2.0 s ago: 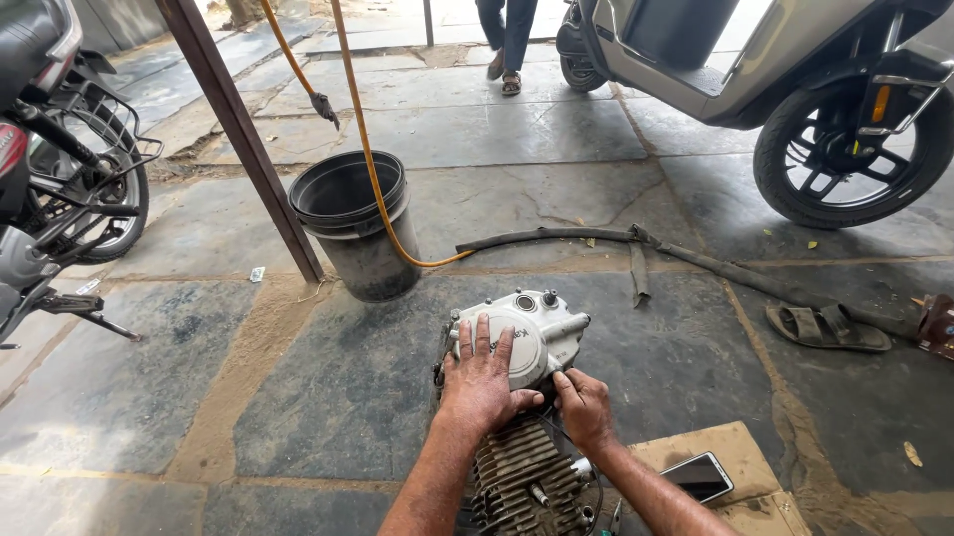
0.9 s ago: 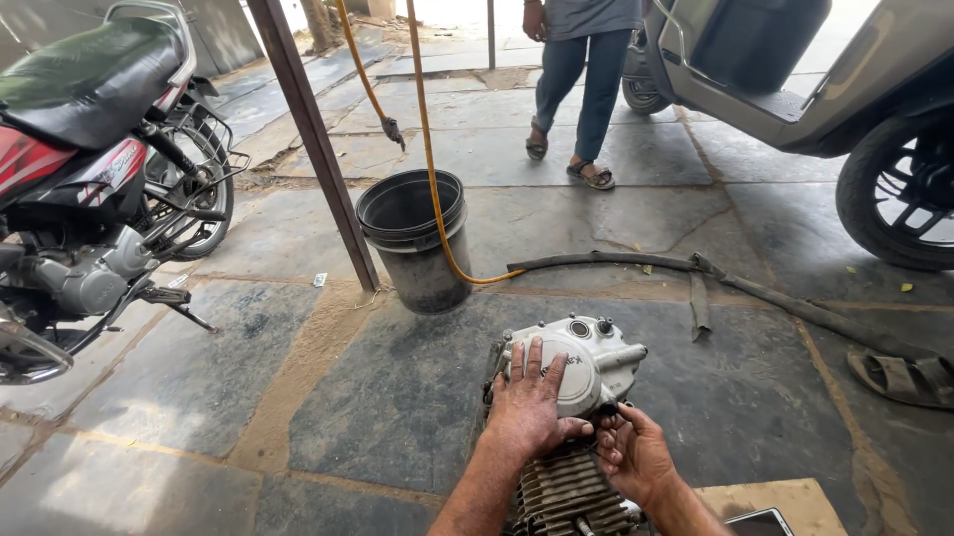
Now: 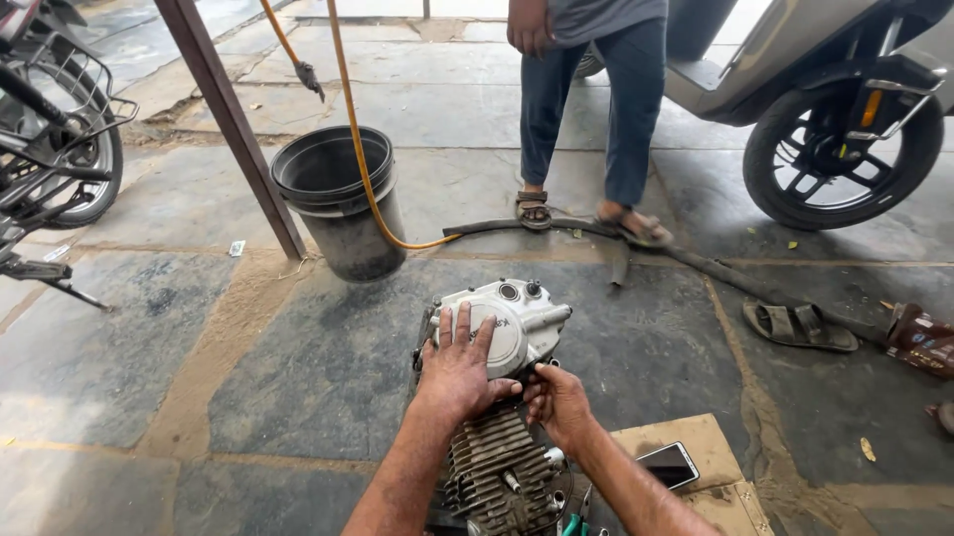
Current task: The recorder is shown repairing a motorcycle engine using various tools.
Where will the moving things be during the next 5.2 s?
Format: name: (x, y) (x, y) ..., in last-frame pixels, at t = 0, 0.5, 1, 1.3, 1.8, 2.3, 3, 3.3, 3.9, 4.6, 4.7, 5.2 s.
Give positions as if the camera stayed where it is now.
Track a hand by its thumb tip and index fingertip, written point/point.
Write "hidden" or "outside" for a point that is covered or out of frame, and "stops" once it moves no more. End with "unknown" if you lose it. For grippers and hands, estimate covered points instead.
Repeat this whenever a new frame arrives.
left hand: (520, 392)/(488, 314) (514, 391)/(487, 317) (519, 391)/(490, 317) (520, 395)/(488, 316) (519, 393)/(488, 316) (514, 395)/(487, 315) (514, 401)/(489, 319) (517, 403)/(489, 320) (515, 402)/(487, 320) (509, 396)/(485, 317) (507, 395)/(484, 317) (500, 386)/(479, 308)
right hand: (542, 365)/(533, 378) (527, 373)/(542, 373) (533, 372)/(545, 383) (540, 361)/(542, 381) (538, 360)/(541, 375) (530, 366)/(542, 377) (532, 381)/(541, 375) (537, 377)/(541, 378) (538, 375)/(538, 375) (521, 400)/(539, 380) (521, 413)/(541, 373) (529, 417)/(546, 361)

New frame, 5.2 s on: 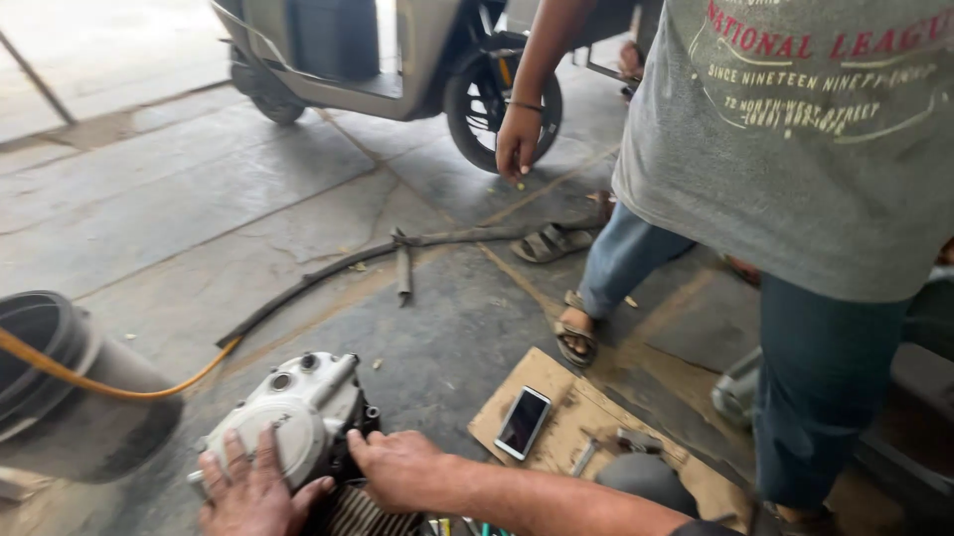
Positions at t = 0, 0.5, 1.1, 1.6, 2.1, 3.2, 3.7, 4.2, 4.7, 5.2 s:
left hand: (331, 483)/(264, 422) (339, 485)/(278, 429) (323, 497)/(257, 434) (327, 501)/(254, 437) (326, 502)/(256, 436) (338, 494)/(272, 427) (329, 508)/(285, 429) (327, 513)/(283, 439) (326, 504)/(281, 460) (331, 505)/(278, 431)
right hand: (367, 496)/(357, 430) (358, 495)/(364, 481) (338, 487)/(341, 470) (340, 469)/(350, 462) (333, 444)/(345, 475) (348, 454)/(359, 455) (434, 463)/(426, 454) (498, 501)/(488, 491) outside outside

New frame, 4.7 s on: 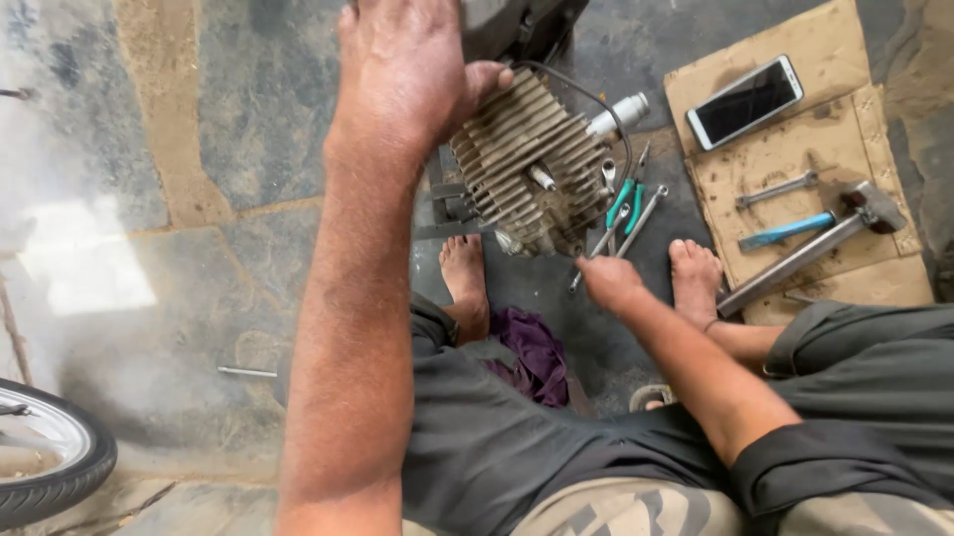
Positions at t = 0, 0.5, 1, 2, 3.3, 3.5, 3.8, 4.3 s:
long silver ring spanner: (599, 247) (571, 281) (660, 236) (642, 239) (688, 171) (693, 173) (683, 188) (691, 165)
left hand: (502, 84)/outside (508, 89)/outside (508, 91)/outside (494, 100)/outside (497, 108)/outside stops
right hand: (594, 286)/(581, 269) (561, 299)/(555, 294) (639, 230)/(628, 252) (630, 190)/(612, 200) (652, 168)/(647, 161) (645, 166)/(641, 163) (639, 172)/(632, 187) (645, 162)/(643, 158)

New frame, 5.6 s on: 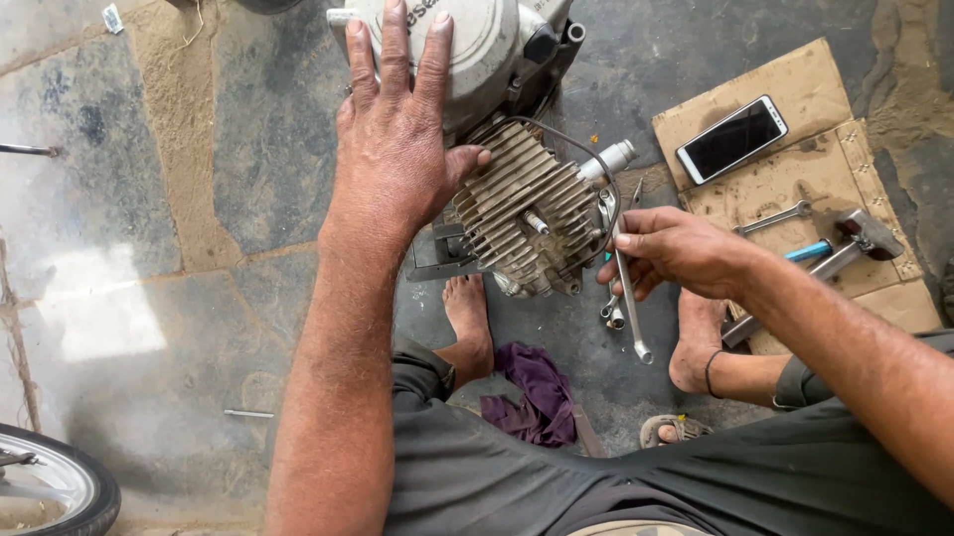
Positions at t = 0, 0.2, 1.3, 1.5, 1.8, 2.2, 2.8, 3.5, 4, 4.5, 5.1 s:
long silver ring spanner: (625, 280) (627, 280) (656, 250) (660, 249) (612, 276) (666, 227) (671, 252) (683, 247) (641, 283) (614, 276) (661, 220)
left hand: (485, 164)/(443, 25) (487, 167)/(443, 28) (575, 192)/(582, 169) (576, 193)/(581, 169) (569, 194)/(579, 166) (577, 195)/(583, 167) (596, 194)/(583, 177) (588, 188)/(586, 189) (585, 217)/(583, 185) (580, 257)/(593, 176) (578, 253)/(598, 175)
right hand: (621, 234)/(612, 253) (621, 236)/(616, 254) (631, 219)/(625, 231) (633, 218)/(625, 235) (616, 231)/(604, 243) (639, 221)/(635, 221) (646, 255)/(645, 264) (673, 245)/(665, 244) (627, 261)/(617, 272) (607, 244)/(591, 254) (637, 217)/(633, 226)

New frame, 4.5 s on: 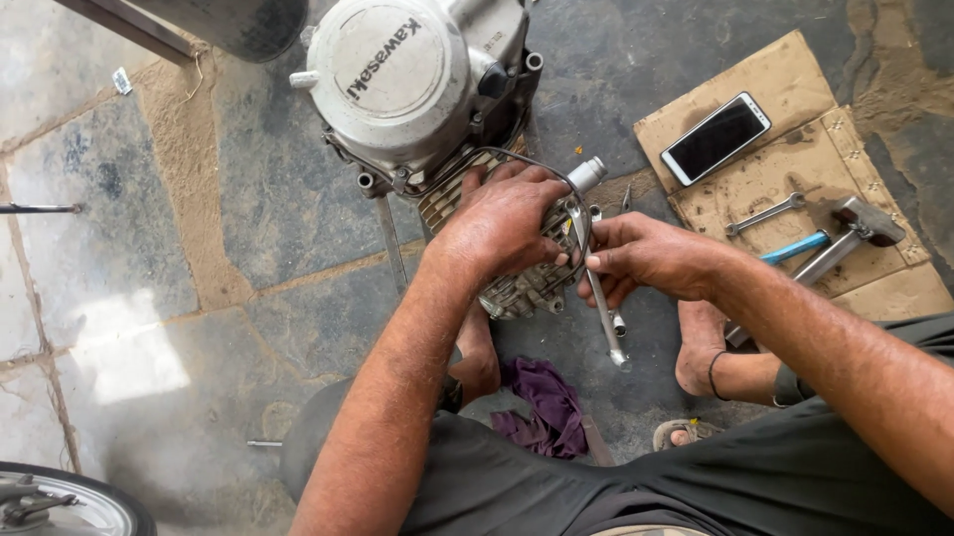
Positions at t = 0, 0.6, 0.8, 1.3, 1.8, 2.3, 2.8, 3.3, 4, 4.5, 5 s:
long silver ring spanner: (596, 286) (640, 227) (636, 255) (598, 282) (602, 285) (643, 226) (658, 234) (663, 235) (654, 266) (634, 272) (639, 259)
left hand: (557, 271)/(564, 192) (556, 267)/(569, 190) (554, 267)/(568, 187) (554, 266)/(567, 190) (556, 265)/(569, 191) (555, 266)/(565, 195) (571, 221)/(563, 199) (568, 205)/(568, 200) (571, 207)/(568, 209) (560, 213)/(575, 191) (526, 248)/(509, 143)
right hand: (586, 256)/(573, 266) (616, 226)/(614, 234) (616, 238)/(611, 250) (587, 250)/(580, 259) (589, 247)/(578, 257) (617, 226)/(615, 222) (615, 208)/(643, 235) (611, 220)/(640, 238) (606, 257)/(631, 274) (632, 265)/(620, 268) (624, 250)/(613, 261)

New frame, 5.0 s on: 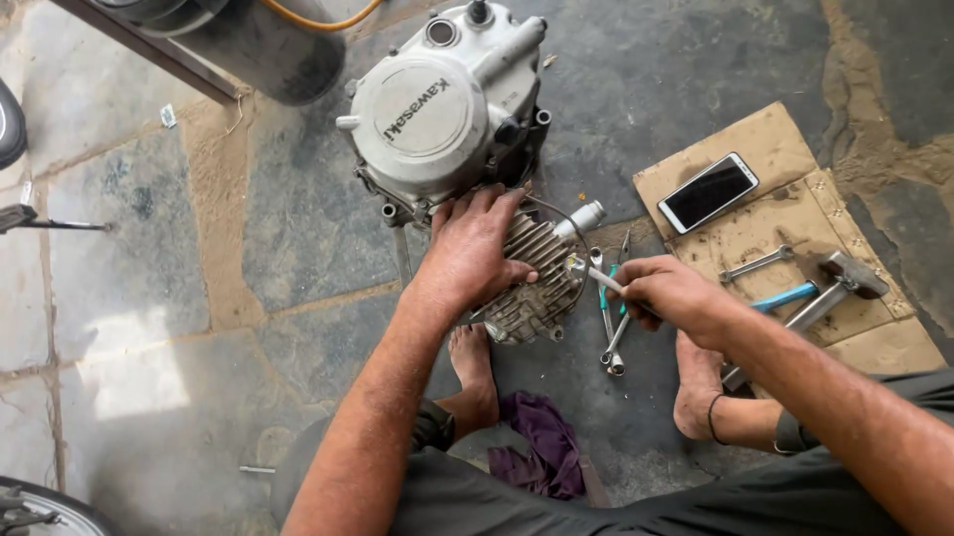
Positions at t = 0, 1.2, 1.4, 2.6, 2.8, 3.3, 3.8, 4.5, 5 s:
long silver ring spanner: (637, 299) (614, 314) (611, 306) (639, 311) (653, 277) (647, 268) (610, 321) (594, 318) (637, 288)
left hand: (533, 281)/(522, 187) (539, 279)/(519, 204) stops
right hand: (623, 290)/(613, 300) (602, 274)/(595, 293) (603, 277)/(595, 297) (618, 279)/(612, 298) (628, 261)/(623, 278) (629, 255)/(629, 271) (603, 301)/(596, 309) (590, 293)/(581, 305) (627, 272)/(623, 294)

